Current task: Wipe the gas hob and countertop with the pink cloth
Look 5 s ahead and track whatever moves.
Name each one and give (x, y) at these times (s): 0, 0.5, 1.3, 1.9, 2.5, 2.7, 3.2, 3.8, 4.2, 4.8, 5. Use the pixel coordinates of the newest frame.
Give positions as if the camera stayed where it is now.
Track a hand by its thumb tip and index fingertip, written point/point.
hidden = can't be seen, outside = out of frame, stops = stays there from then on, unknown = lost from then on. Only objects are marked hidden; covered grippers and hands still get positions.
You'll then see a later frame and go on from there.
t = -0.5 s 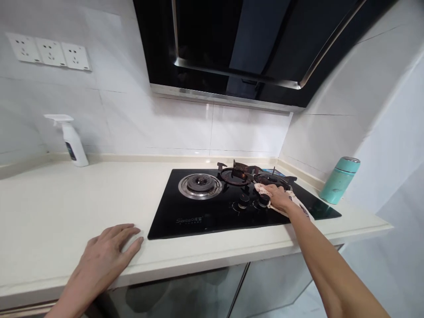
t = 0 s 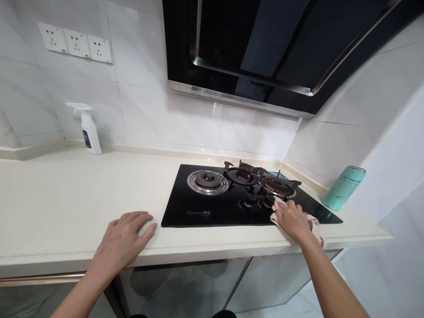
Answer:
pink cloth: (296, 221) (280, 224) (287, 227) (271, 227) (260, 221) (265, 224) (277, 224) (258, 225) (278, 226) stops
right hand: (278, 210)/(276, 205) (265, 215)/(260, 208) (274, 215)/(274, 213) (252, 215)/(251, 213) (239, 204)/(241, 203) (247, 208)/(249, 209) (258, 209)/(260, 210) (234, 210)/(234, 211) (261, 213)/(262, 211) (260, 205)/(261, 202) (261, 207)/(262, 204)

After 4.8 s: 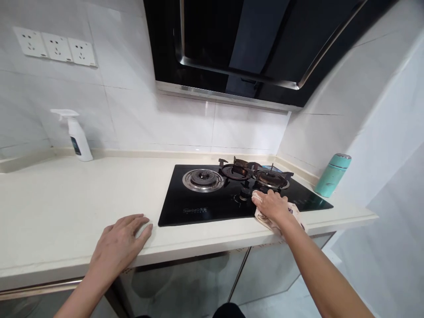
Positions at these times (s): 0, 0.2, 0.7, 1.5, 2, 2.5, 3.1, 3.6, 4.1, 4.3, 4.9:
pink cloth: (276, 214) (273, 216) (284, 224) (287, 218) (289, 214) (288, 219) (278, 218) (270, 219) (265, 215) (265, 215) (275, 220)
right hand: (255, 198)/(256, 195) (257, 200)/(258, 197) (271, 202)/(273, 201) unknown

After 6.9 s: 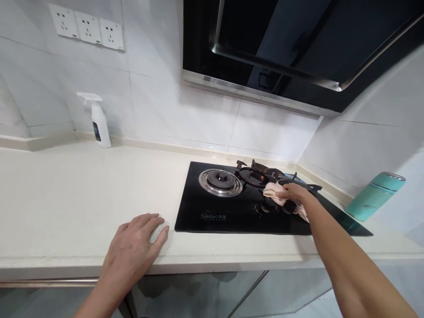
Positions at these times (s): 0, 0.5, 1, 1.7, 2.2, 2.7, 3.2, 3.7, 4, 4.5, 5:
pink cloth: (282, 196) (255, 192) (224, 206) (223, 228) (321, 223) (319, 222) outside (347, 231) (339, 226) (298, 234) (198, 243)
black metal pan support: (253, 176) (246, 172) stops
right hand: (278, 195)/(283, 195) (250, 196)/(253, 191) (216, 212)/(220, 206) (219, 236)/(225, 233) (324, 217)/(325, 216) (297, 208)/(298, 207) (364, 288)/(348, 284) (342, 217)/(346, 218) (335, 214)/(341, 218) (293, 233)/(291, 224) (178, 247)/(183, 237)

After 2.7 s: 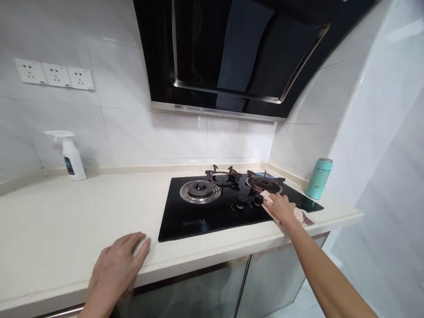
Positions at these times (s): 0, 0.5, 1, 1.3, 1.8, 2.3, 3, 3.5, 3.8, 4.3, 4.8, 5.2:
pink cloth: (285, 209) (333, 287) (308, 211) (302, 209) (269, 223) (181, 249) (168, 258) (168, 258) (172, 258) (175, 259) (172, 264) (73, 273)
left hand: (146, 241)/(146, 238) (148, 242)/(147, 238) (145, 242)/(145, 239) (148, 240)/(147, 238) (150, 243)/(151, 238) (144, 242)/(150, 235) (150, 244)/(148, 235) (149, 246)/(148, 238) (151, 249)/(147, 238) (186, 259)/(170, 235) (173, 262)/(165, 250) (68, 266)/(58, 253)
right hand: (267, 201)/(269, 200) (316, 251)/(310, 254) (301, 201)/(306, 201) (296, 200)/(303, 202) (265, 223)/(264, 216) (163, 257)/(168, 248) (216, 222)/(210, 216) (212, 228)/(208, 220) (213, 234)/(214, 234) unknown

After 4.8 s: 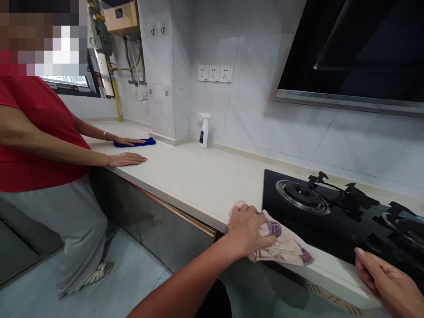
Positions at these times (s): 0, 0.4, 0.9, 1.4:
pink cloth: (272, 238) (206, 199) (227, 213) (295, 214)
left hand: (275, 238)/(266, 224) (206, 193)/(201, 183) (227, 210)/(221, 197) (312, 214)/(298, 199)
right hand: (349, 251)/(361, 275) (351, 247)/(357, 271) (353, 244)/(358, 269) (367, 242)/(362, 262)

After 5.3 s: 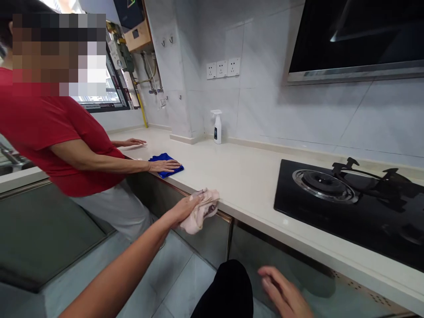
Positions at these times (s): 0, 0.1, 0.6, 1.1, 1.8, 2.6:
pink cloth: (201, 210) (203, 222) (200, 243) (186, 244) (190, 254) (182, 255)
left hand: (203, 194)/(206, 201) (209, 205)/(215, 210) (194, 251)/(204, 225) (159, 226)/(171, 227) (172, 230)/(185, 235) (184, 235)/(199, 235)
right hand: (255, 273)/(246, 268) (230, 253)/(224, 242) (219, 228)/(212, 222) (218, 243)/(216, 249) (222, 252)/(199, 262) (165, 238)/(168, 227)

